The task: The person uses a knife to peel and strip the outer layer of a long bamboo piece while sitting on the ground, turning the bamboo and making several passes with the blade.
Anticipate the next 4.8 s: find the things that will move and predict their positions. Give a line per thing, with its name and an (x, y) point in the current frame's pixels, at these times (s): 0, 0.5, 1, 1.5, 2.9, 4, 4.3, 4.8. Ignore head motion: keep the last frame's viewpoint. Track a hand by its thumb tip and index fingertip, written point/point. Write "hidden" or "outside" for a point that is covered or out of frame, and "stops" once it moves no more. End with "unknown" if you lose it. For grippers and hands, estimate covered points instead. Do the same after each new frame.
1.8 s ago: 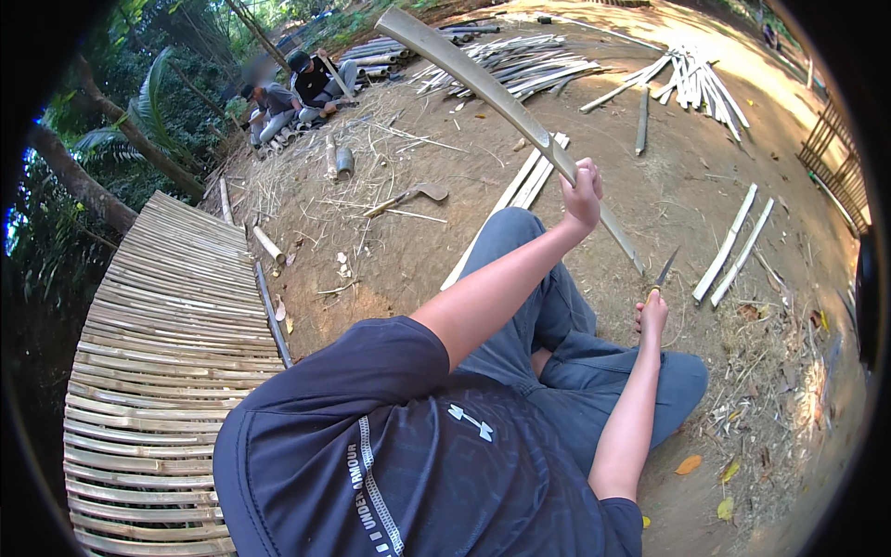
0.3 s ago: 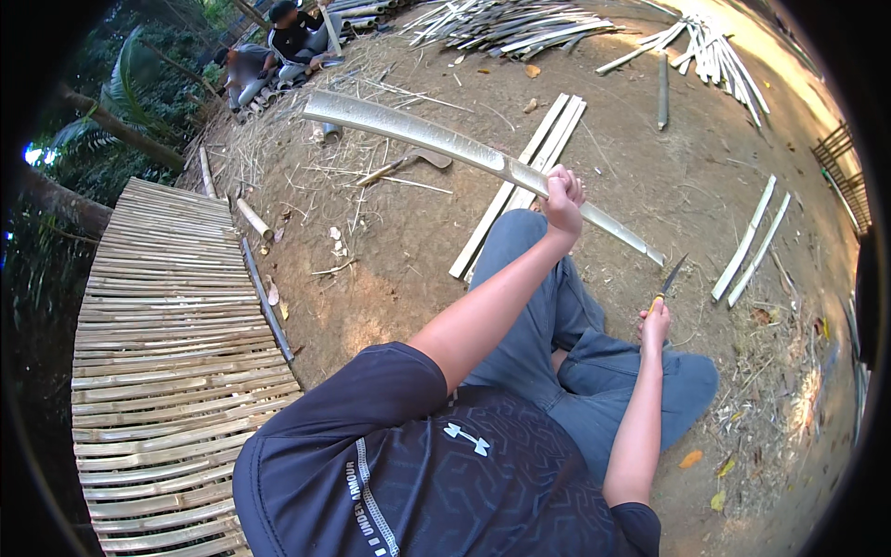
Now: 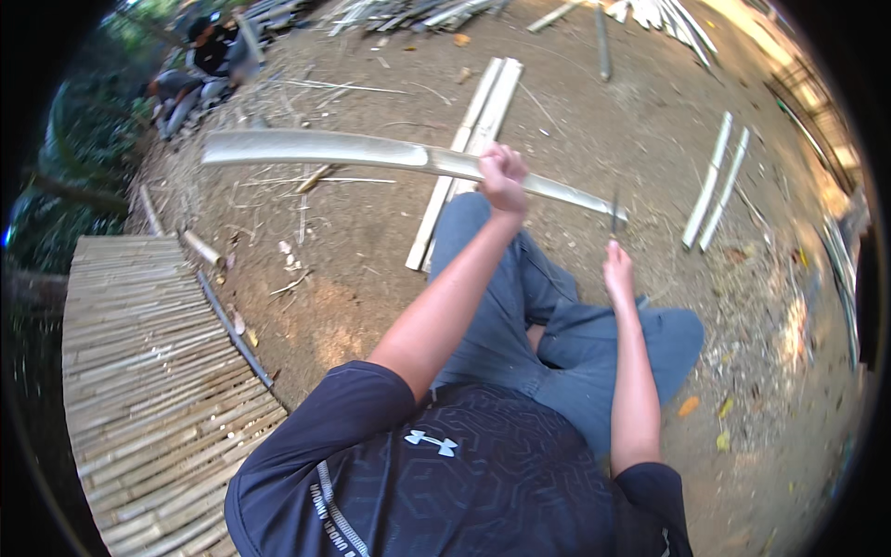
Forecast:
long split bamboo strip: (466, 167) (439, 177) (436, 160) (450, 151) (452, 155) (447, 158) (442, 159) (444, 146)
yellow-handled knife: (614, 231) (571, 219) (574, 222) (572, 216) (596, 219) (607, 234) (595, 226) (616, 236)
left hand: (490, 155)/(495, 172) (471, 161)/(475, 175) (471, 146)/(471, 162) (482, 139)/(482, 155) (498, 147)/(492, 162) (485, 148)/(481, 164) (486, 149)/(484, 164) (470, 136)/(469, 151)
right hand: (608, 243)/(600, 254) (584, 231)/(588, 237) (586, 236)/(594, 241) (590, 230)/(596, 239) (597, 233)/(600, 239) (602, 239)/(604, 247) stops

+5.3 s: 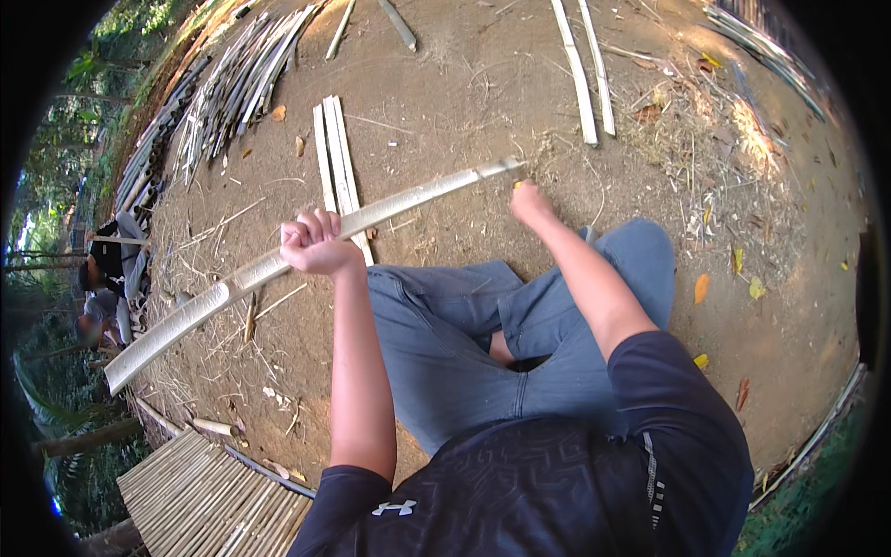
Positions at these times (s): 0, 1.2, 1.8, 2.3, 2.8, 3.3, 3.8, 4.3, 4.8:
long split bamboo strip: (276, 262) (265, 222) (258, 213) (253, 216) (248, 208) (247, 212) (254, 204) stops
yellow-handled knife: (518, 181) (502, 182) (506, 188) (501, 191) (511, 186) (494, 191) (527, 190) (536, 192) (527, 185)
left hand: (305, 217)/(313, 231) (293, 194)/(301, 209) (287, 184)/(293, 199) (280, 185)/(286, 200) (278, 185)/(283, 200) (275, 184)/(280, 201) (283, 178)/(288, 195) stops
right hand: (538, 192)/(543, 194) (509, 189)/(518, 202) (506, 194)/(514, 212) (511, 191)/(516, 205) (512, 191)/(517, 205) (503, 194)/(509, 204) (524, 199)/(532, 211) stops

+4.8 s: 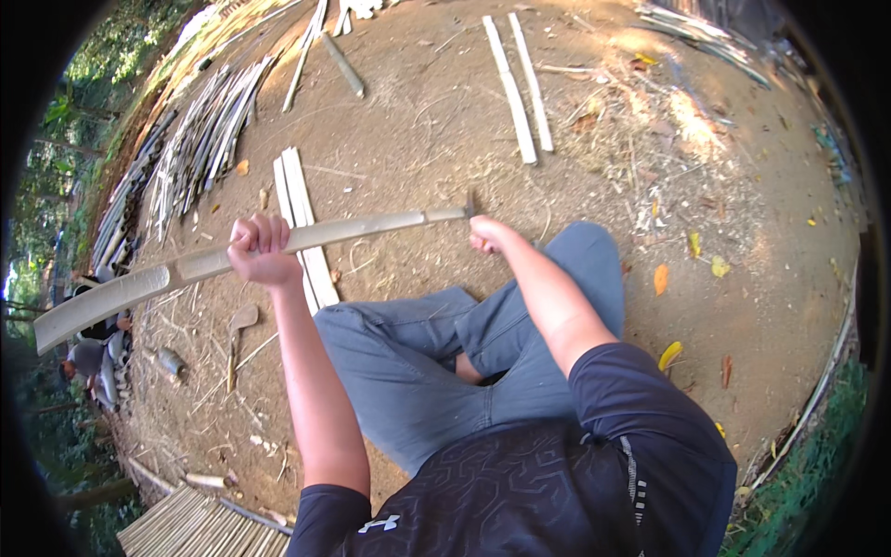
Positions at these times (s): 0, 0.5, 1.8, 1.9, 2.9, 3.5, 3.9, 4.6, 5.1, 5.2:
long split bamboo strip: (223, 259) (240, 225) (275, 246) (256, 262) (240, 260) (246, 250) (247, 260) (256, 241) (244, 244) (241, 250)
yellow-handled knife: (472, 213) (513, 201) (480, 224) (478, 218) (449, 224) (467, 221) (451, 223) (475, 212) stops
left hand: (244, 235)/(251, 248) (258, 200)/(269, 217) (305, 227)/(312, 242) (284, 239)/(294, 253) (262, 242)/(275, 254) (274, 239)/(284, 249) (275, 242)/(284, 255) (289, 225)/(297, 237) (270, 223)/(279, 237) (267, 229)/(275, 242)
right hand: (469, 223)/(475, 233) (511, 211)/(516, 224) (483, 232)/(492, 238) (483, 222)/(494, 234) (460, 230)/(467, 227) (472, 223)/(480, 223) (466, 226)/(473, 224) (481, 218)/(486, 220) stops

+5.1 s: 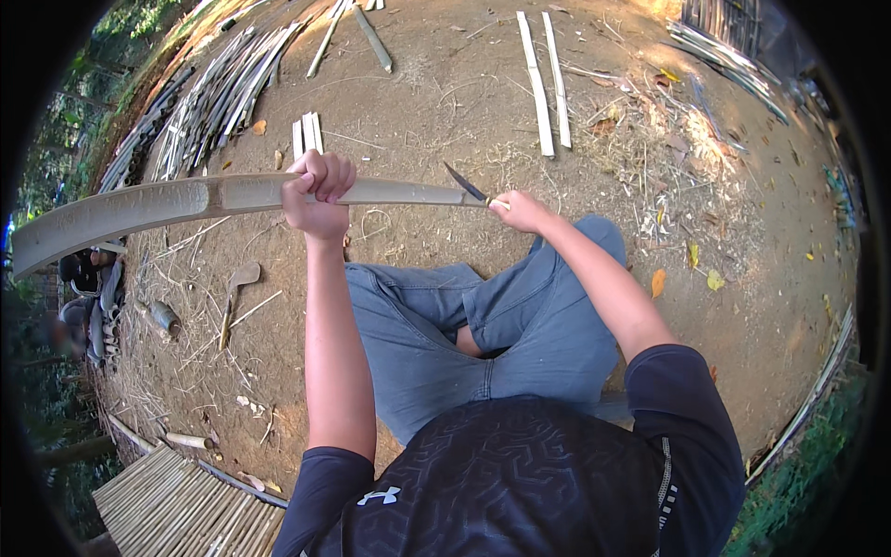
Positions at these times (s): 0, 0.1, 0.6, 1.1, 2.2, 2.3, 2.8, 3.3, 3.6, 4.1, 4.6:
long split bamboo strip: (276, 192) (271, 197) (260, 200) (262, 192) (270, 173) (269, 171) (263, 181) (267, 181) (273, 184) (300, 151) (267, 192)
yellow-handled knife: (486, 199) (483, 199) (475, 196) (487, 200) (485, 200) (495, 205) (487, 233) (487, 233) (487, 233) (493, 233) (481, 233)
left hand: (306, 174)/(310, 190) (301, 180)/(305, 195) (289, 180)/(294, 194) (289, 175)/(294, 188) (303, 158)/(303, 174) (303, 154)/(303, 170) (295, 164)/(296, 179) (298, 163)/(301, 179) (305, 166)/(308, 182) (332, 138)/(333, 157) (293, 173)/(299, 191)
right hand: (492, 206)/(496, 211) (491, 205)/(497, 209) (482, 202)/(488, 204) (493, 206)/(497, 207) (489, 207)/(493, 210) (494, 214)/(498, 215) (507, 230)/(511, 214) (604, 223)/(609, 198) (642, 237)/(645, 226) (472, 249)/(482, 253) (461, 240)/(485, 235)

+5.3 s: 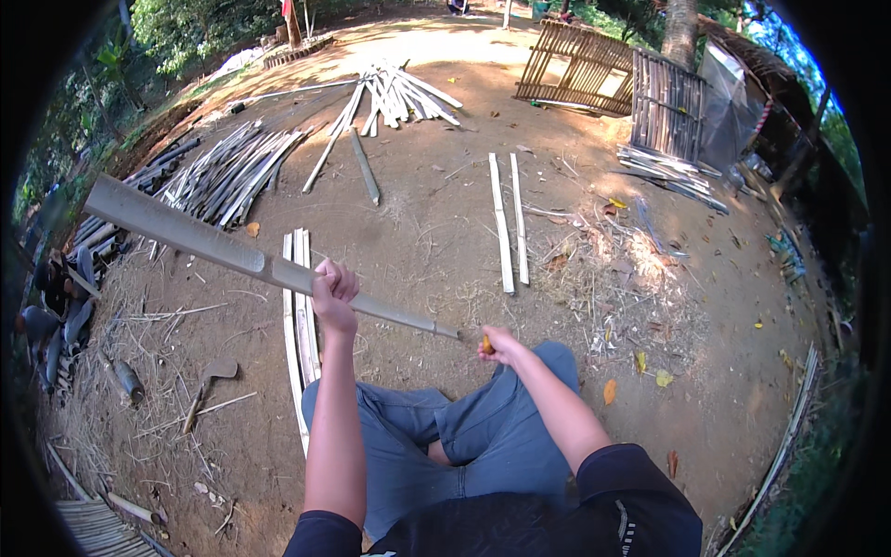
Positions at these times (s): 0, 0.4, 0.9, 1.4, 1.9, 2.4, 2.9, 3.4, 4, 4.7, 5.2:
long split bamboo strip: (305, 280) (323, 263) (288, 271) (305, 257) (307, 250) (308, 233) (288, 240) (225, 276) (230, 274) (240, 282) (258, 267)
yellow-handled knife: (486, 340) (524, 318) (475, 344) (460, 327) (447, 314) (456, 341) (474, 330) (455, 319) (475, 310) (584, 309) (645, 272)
left hand: (329, 270)/(330, 287) (352, 258)/(350, 274) (314, 256)/(316, 272) (327, 249)/(329, 268) (332, 242)/(332, 259) (334, 228)/(333, 245) (315, 233)/(315, 250) (250, 258)/(253, 274) (256, 261)/(257, 277) (262, 271)/(265, 287) (282, 255)/(284, 271)
right hand: (482, 327)/(482, 337) (518, 322)/(515, 324) (478, 349)/(481, 356) (483, 332)/(469, 320) (468, 318)/(460, 311) (463, 345)/(465, 339) (479, 329)/(486, 331) (459, 322)/(465, 322) (473, 309)/(477, 321) (588, 310)/(591, 311) (648, 279)/(638, 275)

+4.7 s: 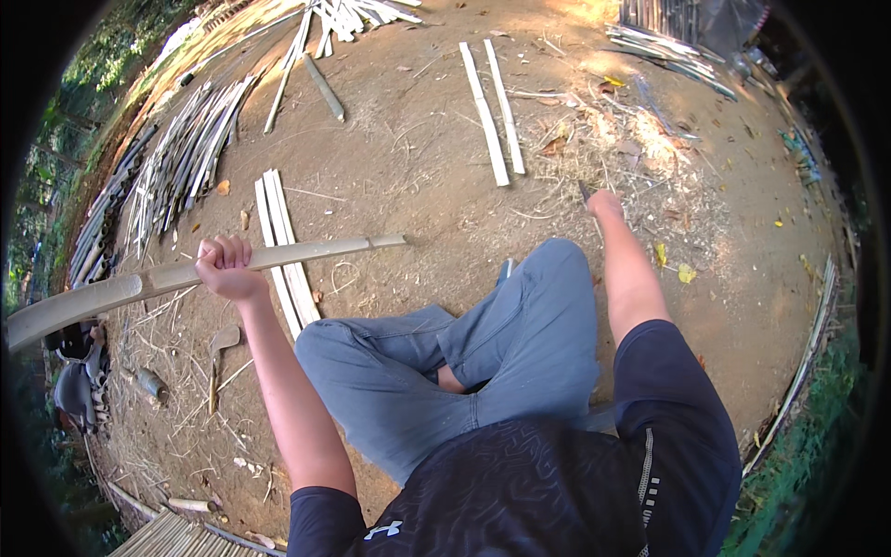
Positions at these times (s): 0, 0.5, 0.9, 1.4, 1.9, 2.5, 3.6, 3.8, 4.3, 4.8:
long split bamboo strip: (191, 273) (205, 248) (201, 247) (218, 214) (232, 182) (238, 174) (214, 302) (221, 301) (215, 294) (206, 290)
yellow-handled knife: (589, 201) (653, 158) (641, 160) (598, 159) (498, 219) (502, 220) (398, 257) (407, 254) (423, 248) (417, 249)
left hand: (209, 251)/(217, 266) (225, 226)/(232, 241) (219, 225)/(228, 241) (237, 191)/(247, 211) (234, 190)/(264, 182) (250, 159)/(275, 168) (226, 263)/(238, 281) (234, 262)/(246, 280) (225, 256)/(237, 278) (218, 256)/(230, 276)
right hand: (594, 202)/(598, 202) (658, 166)/(646, 161) (655, 169)/(641, 169) (601, 162)/(596, 173) (501, 223)/(502, 232) (501, 227)/(500, 236) (403, 268)/(415, 266) (412, 264)/(424, 260) (431, 256)/(438, 253) (425, 257)/(433, 256)

